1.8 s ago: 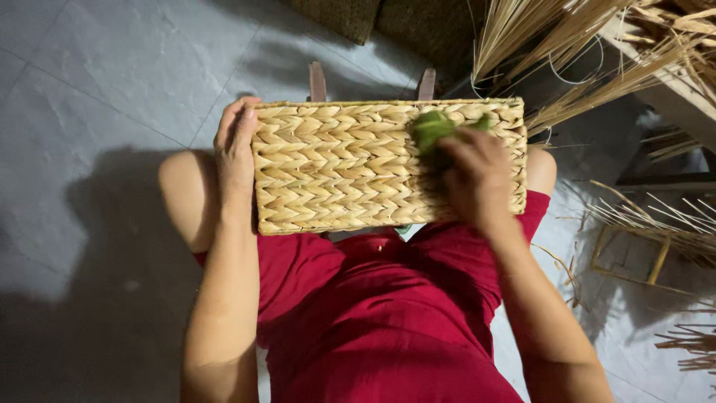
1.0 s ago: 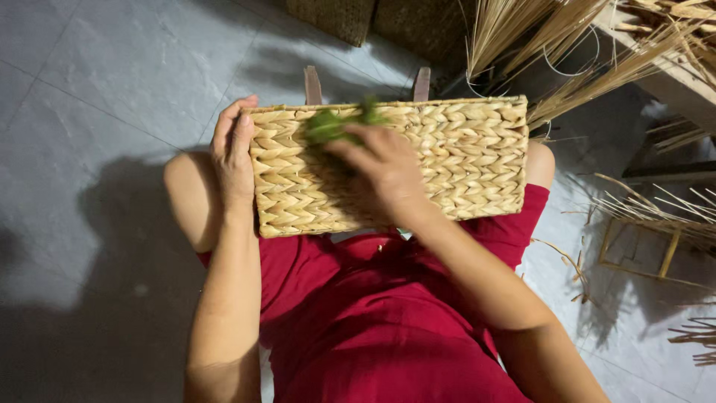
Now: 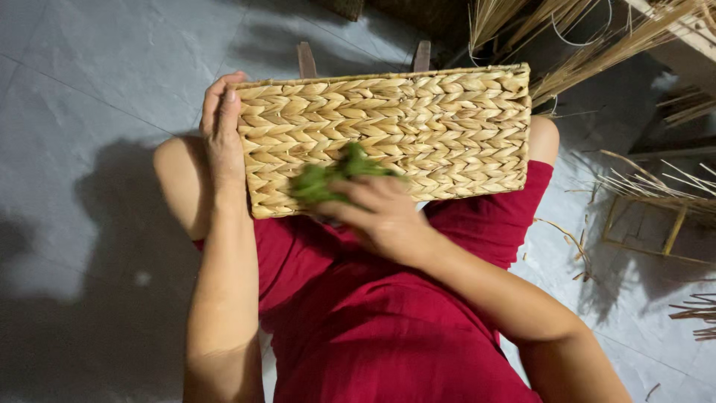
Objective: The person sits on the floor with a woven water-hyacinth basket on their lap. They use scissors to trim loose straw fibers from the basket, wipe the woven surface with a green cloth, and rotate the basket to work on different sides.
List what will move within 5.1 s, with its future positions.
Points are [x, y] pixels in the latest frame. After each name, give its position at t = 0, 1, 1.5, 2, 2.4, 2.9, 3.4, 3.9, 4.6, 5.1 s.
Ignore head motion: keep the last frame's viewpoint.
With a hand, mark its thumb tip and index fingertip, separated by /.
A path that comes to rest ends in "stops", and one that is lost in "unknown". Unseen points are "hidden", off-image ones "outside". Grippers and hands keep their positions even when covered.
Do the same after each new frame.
woven water-hyacinth basket: [385, 140] [378, 141] [371, 137] [369, 135] [364, 133] [354, 140] [330, 141] [303, 140] [365, 126] [331, 144]
green cloth: [336, 179] [367, 129] [381, 84] [372, 109] [390, 118] [326, 149] [347, 151] stops
left hand: [229, 93]/[239, 80] [223, 90]/[236, 80] [215, 89]/[231, 74] [215, 91]/[226, 78] [211, 85]/[223, 70] [208, 90]/[216, 75] [187, 97]/[194, 78] [159, 101]/[163, 83] [323, 96]/[271, 66] [176, 94]/[177, 77]
right hand: [355, 223]/[327, 205] [384, 171]/[363, 146] [374, 138]/[363, 108] [395, 145]/[373, 123] [385, 164]/[374, 140] [311, 200]/[285, 174] [423, 194]/[411, 173] [520, 159]/[519, 151] [461, 135]/[459, 131] [564, 178]/[562, 175]

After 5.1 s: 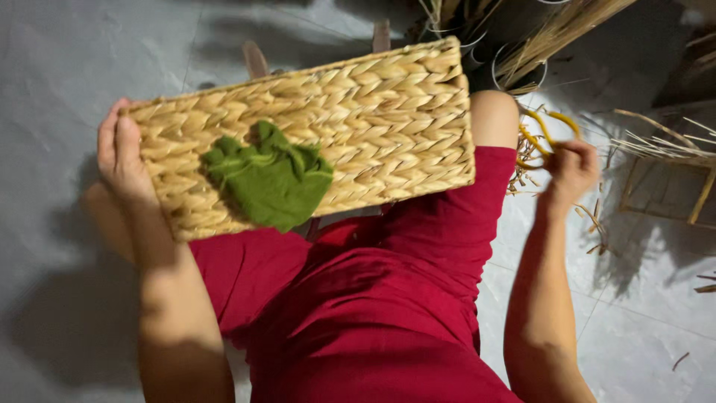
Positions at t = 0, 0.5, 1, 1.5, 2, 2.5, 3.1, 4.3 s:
woven water-hyacinth basket: [308, 140] [310, 134] [310, 134] [310, 134] [308, 130] [308, 131] [311, 133] [348, 113]
yellow-handled scissors: [539, 134] [502, 222] [385, 236] [421, 230] [463, 212] [444, 201] [450, 202] [523, 91]
left hand: [125, 117]/[126, 97] [359, 267]/[344, 252] [343, 221]/[363, 213] [384, 216]/[387, 187] [389, 186]/[388, 178] [383, 184]/[380, 179] [389, 190]/[386, 187] [281, 193]/[277, 156]
right hand: [569, 148]/[566, 145] [571, 244]/[573, 240] [443, 243]/[440, 231] [446, 251]/[444, 213] [464, 248]/[475, 200] [454, 229]/[450, 187] [457, 221]/[461, 187] [509, 111]/[532, 87]

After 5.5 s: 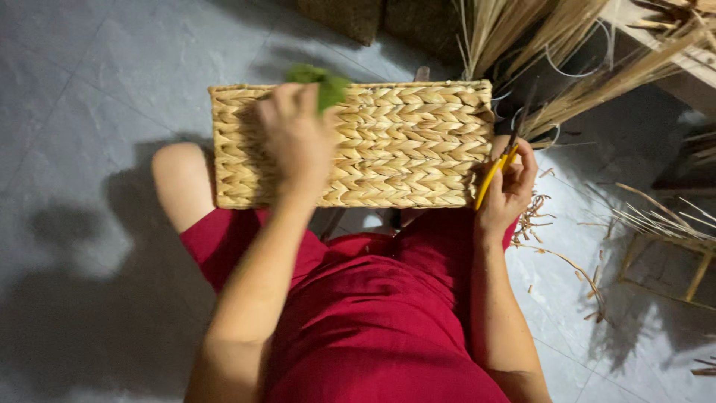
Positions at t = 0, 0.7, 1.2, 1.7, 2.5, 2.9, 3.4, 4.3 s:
woven water-hyacinth basket: [352, 146] [350, 143] [354, 140] [356, 138] [365, 129] [360, 136] stops
green cloth: [318, 87] [359, 125] [406, 135] [358, 168] [416, 171] [250, 134] [423, 120] [392, 168]
yellow-handled scissors: [507, 154] [506, 148] [515, 147] [512, 150] [521, 145] [511, 142] [510, 145] [509, 150]
left hand: [330, 115]/[312, 89] [337, 143]/[360, 123] [391, 159]/[405, 132] [353, 190]/[359, 165] [436, 200]/[450, 169] [254, 157]/[249, 127] [461, 150]/[480, 119] [420, 205]/[443, 182]
right hand: [496, 163]/[518, 143] [494, 161]/[516, 139] [501, 161]/[524, 141] [500, 157]/[524, 138] [510, 155]/[532, 136] [499, 156]/[523, 137] stops

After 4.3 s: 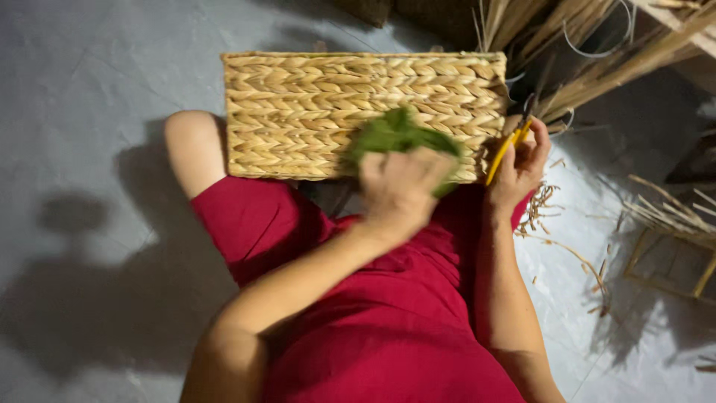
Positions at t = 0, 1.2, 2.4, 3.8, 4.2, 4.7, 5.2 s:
woven water-hyacinth basket: [365, 116] [386, 103] [374, 113] [406, 98] [407, 92] [404, 98] [388, 101]
green cloth: [401, 146] [430, 132] [438, 91] [302, 69] [386, 94] [366, 106] [310, 113]
yellow-handled scissors: [520, 134] [543, 124] [525, 132] [526, 112] [532, 101] [527, 106] [519, 111]
left hand: [427, 186]/[451, 163] [463, 171]/[481, 141] [441, 116]/[462, 98] [296, 99]/[313, 67] [422, 126]/[441, 85] [373, 133]/[395, 112] [360, 122]/[348, 88]
right hand: [507, 142]/[533, 121] [531, 134]/[552, 118] [515, 141]/[539, 121] [519, 121]/[535, 105] [525, 111]/[539, 97] [519, 117]/[536, 100] [509, 121]/[527, 103]

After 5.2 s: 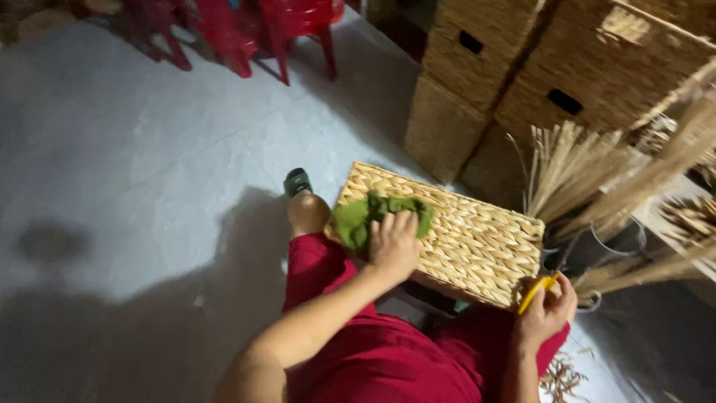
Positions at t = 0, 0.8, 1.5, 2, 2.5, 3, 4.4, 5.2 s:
woven water-hyacinth basket: [439, 235] [408, 234] [410, 234] [407, 233] [408, 235] [415, 235] [435, 236] [418, 242]
green cloth: [378, 221] [415, 241] [464, 265] [408, 219] [471, 232] [362, 192] [387, 216] [491, 228]
yellow-handled scissors: [550, 280] [536, 289] [543, 291] [536, 289] [540, 290] [544, 291] [554, 289] [542, 288]
left hand: [414, 241]/[413, 213] [406, 273]/[435, 256] [476, 324]/[500, 295] [432, 237]/[429, 216] [494, 267]/[529, 254] [351, 207]/[371, 190] [425, 228]/[437, 207] [500, 228]/[487, 217]
right hand: [541, 286]/[558, 275] [525, 295]/[546, 284] [531, 298]/[551, 288] [523, 297]/[543, 287] [527, 299]/[548, 290] [534, 296]/[552, 286] [546, 294]/[563, 283] [531, 295]/[539, 279]

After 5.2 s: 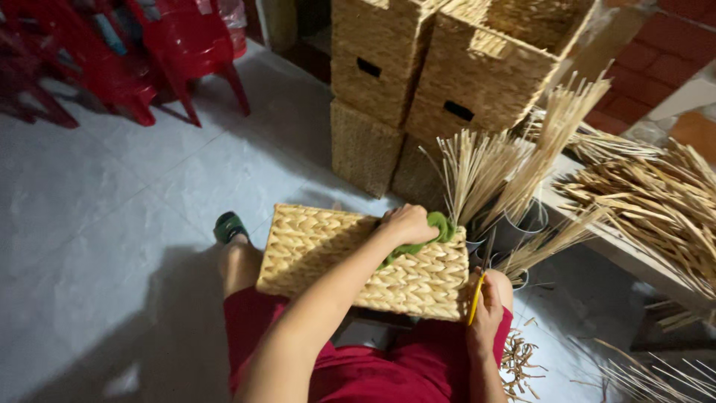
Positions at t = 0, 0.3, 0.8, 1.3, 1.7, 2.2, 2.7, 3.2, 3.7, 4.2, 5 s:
woven water-hyacinth basket: [365, 262] [356, 283] [401, 282] [399, 278] [408, 273] [389, 268] [371, 265] [378, 264] [385, 260] [374, 265] [388, 265]
green cloth: [427, 233] [423, 255] [374, 234] [300, 222] [266, 230] [351, 286] [357, 293] [332, 248] [431, 253] [309, 242] [364, 306]
yellow-handled scissors: [482, 278] [495, 285] [541, 287] [503, 306] [505, 304] [485, 300] [486, 301] [483, 295] [491, 315] [485, 296] [487, 301]
left hand: [434, 231]/[421, 224] [425, 258]/[415, 250] [371, 234]/[379, 226] [294, 222]/[296, 206] [260, 242]/[259, 231] [407, 307]/[422, 270] [363, 308]/[404, 296] [397, 252]/[400, 216] [474, 277]/[496, 253] [314, 258]/[325, 232] [399, 336]/[433, 324]
right hand: [475, 286]/[478, 270] [491, 289]/[493, 279] [543, 282]/[524, 269] [482, 302]/[490, 291] [489, 294]/[492, 284] [473, 297]/[482, 283] [485, 300]/[479, 284] [476, 297]/[473, 283] [491, 295]/[483, 293] [479, 292]/[475, 279] [482, 301]/[479, 283]

